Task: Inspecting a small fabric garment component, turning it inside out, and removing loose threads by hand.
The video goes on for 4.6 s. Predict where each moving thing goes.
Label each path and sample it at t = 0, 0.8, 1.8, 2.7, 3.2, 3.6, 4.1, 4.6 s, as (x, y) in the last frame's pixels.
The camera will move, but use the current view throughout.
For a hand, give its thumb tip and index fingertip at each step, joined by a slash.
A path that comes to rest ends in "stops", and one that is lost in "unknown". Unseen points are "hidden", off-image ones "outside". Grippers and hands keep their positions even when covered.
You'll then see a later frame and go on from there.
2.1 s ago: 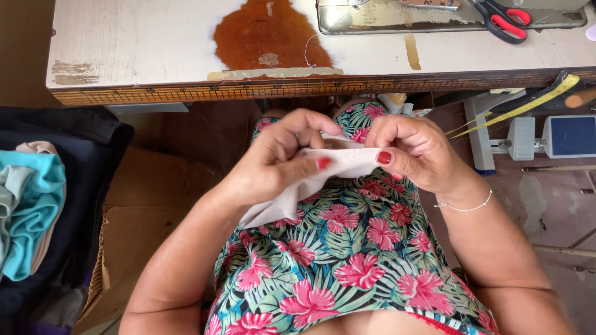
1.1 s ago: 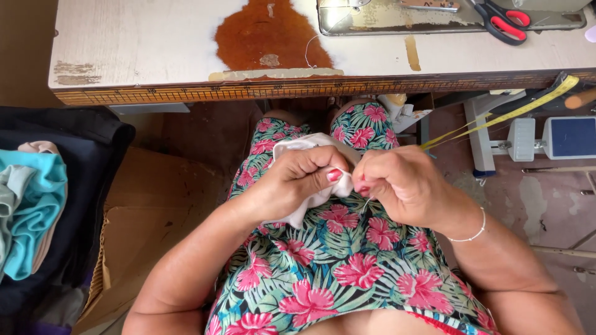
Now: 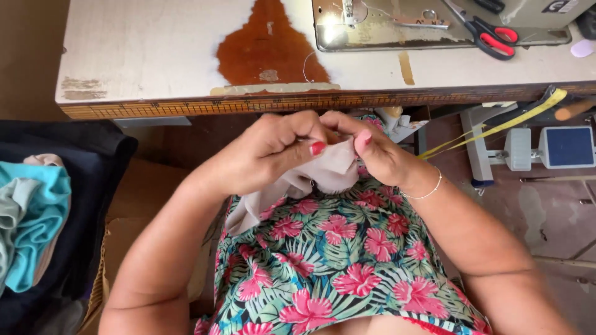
small pale pink fabric piece: (312, 172) (337, 161) (358, 158) (341, 180) (343, 169) stops
left hand: (320, 146)/(323, 154) (303, 142)/(305, 146) (354, 180)/(343, 185) (329, 171)/(325, 176) (330, 166)/(334, 152) (335, 164)/(340, 167) (343, 161)/(347, 166) (342, 155)/(346, 167)
right hand: (366, 131)/(313, 129) (406, 139)/(408, 146) (378, 153)/(380, 152) (394, 134)/(390, 140) (376, 159)/(372, 165) (371, 147)/(369, 136) (356, 159)/(366, 159) (360, 160)/(354, 156)

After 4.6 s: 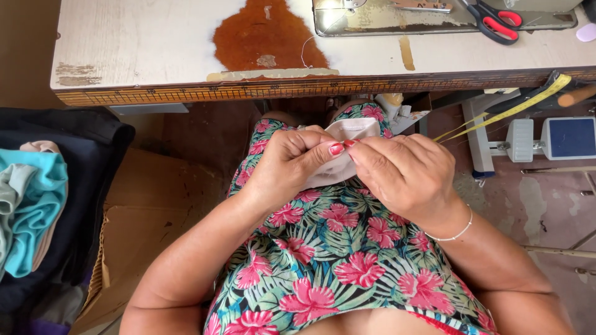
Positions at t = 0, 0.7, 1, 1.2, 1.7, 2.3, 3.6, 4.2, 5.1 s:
small pale pink fabric piece: (339, 158) (329, 167) (310, 162) (322, 161) (333, 163) (340, 157) (335, 155) (332, 147) (321, 151)
left hand: (340, 146)/(345, 159) (328, 142)/(332, 157) (306, 122)/(315, 143) (320, 125)/(327, 144) (316, 148)/(322, 138) (328, 159)/(332, 163) (339, 168)/(330, 175) (325, 164)/(341, 165) (332, 184)/(336, 183)
right hand: (359, 151)/(352, 147) (358, 166)/(351, 163) (369, 144)/(365, 137) (356, 149)/(338, 128) (378, 147)/(383, 154) (378, 162)/(373, 149) (388, 140)/(377, 143) (368, 136)/(359, 131) (356, 165)/(351, 148)

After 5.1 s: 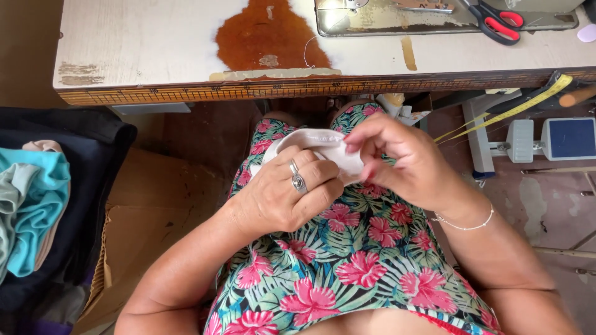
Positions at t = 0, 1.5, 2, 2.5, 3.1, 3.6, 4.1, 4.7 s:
small pale pink fabric piece: (324, 152) (341, 161) (331, 150) (331, 147) (330, 147) (326, 166) (307, 160) (335, 160)
left hand: (335, 185)/(338, 184) (324, 149)/(327, 154) (332, 155)/(335, 160) (331, 153)/(333, 160) (324, 149)/(328, 158) (320, 147)/(324, 158) (301, 126)/(310, 139) (336, 161)/(327, 136)
right hand: (359, 166)/(353, 149) (373, 149)/(376, 159) (345, 157)/(358, 156) (340, 155)/(356, 152) (359, 143)/(372, 144) (350, 148)/(358, 158) (338, 158)/(331, 141) (352, 155)/(362, 159)

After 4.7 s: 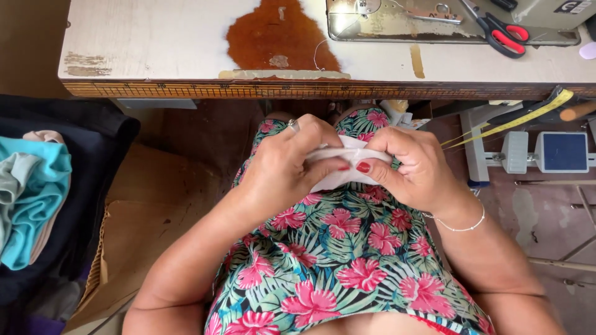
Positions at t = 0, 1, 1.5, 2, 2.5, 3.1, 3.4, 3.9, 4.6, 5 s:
small pale pink fabric piece: (343, 163) (330, 145) (322, 151) (324, 153) (345, 157) (344, 162) (347, 156) (342, 161) (331, 164) (324, 165)
left hand: (344, 164)/(337, 139) (320, 173)/(318, 185) (313, 157)/(329, 162) (343, 111)/(346, 106) (337, 133)/(357, 110) (339, 150)/(340, 157) (356, 155)/(357, 158) (341, 140)/(341, 159) (334, 133)/(338, 150) (295, 128)/(301, 137)
right hand: (360, 159)/(369, 162) (391, 132)/(390, 135) (379, 143)/(378, 153) (391, 121)/(335, 85) (378, 138)/(370, 134) (374, 140)/(370, 132) (357, 162)/(371, 149) (353, 162)/(360, 168) (366, 153)/(335, 132) (361, 163)/(360, 152)

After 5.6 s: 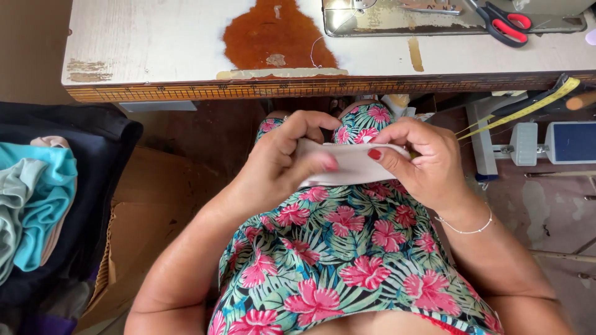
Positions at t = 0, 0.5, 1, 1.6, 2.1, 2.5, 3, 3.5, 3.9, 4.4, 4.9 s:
small pale pink fabric piece: (346, 164) (335, 149) (338, 148) (316, 137) (327, 158) (347, 161) (338, 158) (339, 155) (343, 156) (341, 158) (331, 167)
left hand: (330, 158)/(332, 128) (345, 163)/(338, 172) (334, 160)/(330, 169) (323, 159)/(333, 167) (322, 153)/(325, 121) (324, 155)/(330, 158) (340, 150)/(349, 164) (331, 140)/(330, 172) (332, 142)/(331, 172) (336, 140)/(335, 173) (340, 129)/(350, 151)
right hand: (371, 150)/(377, 142) (363, 165)/(364, 154) (389, 131)/(384, 139) (368, 132)/(367, 129) (357, 151)/(356, 158) (380, 147)/(384, 158) (346, 154)/(358, 147) (354, 150)/(369, 144) (375, 140)/(384, 145) (348, 147)/(362, 147) (350, 141)/(345, 138)

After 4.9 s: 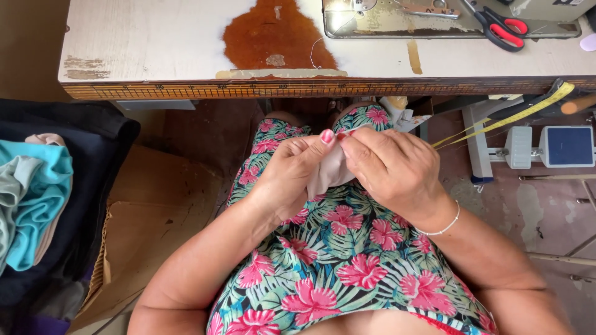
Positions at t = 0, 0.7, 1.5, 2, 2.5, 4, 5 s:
small pale pink fabric piece: (331, 169) (339, 160) (332, 167) (324, 160) (332, 158) (324, 156) (343, 155)
left hand: (340, 131)/(349, 153) (338, 146)/(349, 149) (311, 140)/(324, 158) (308, 129)/(302, 134) (331, 163)/(320, 128) (321, 160)/(333, 158) (317, 135)/(333, 122)
right hand: (350, 144)/(344, 140) (346, 149)/(358, 141) (360, 160)/(369, 163) (351, 161)/(351, 162) (355, 151)/(361, 141) (356, 170)/(356, 177) (371, 128)/(369, 127)

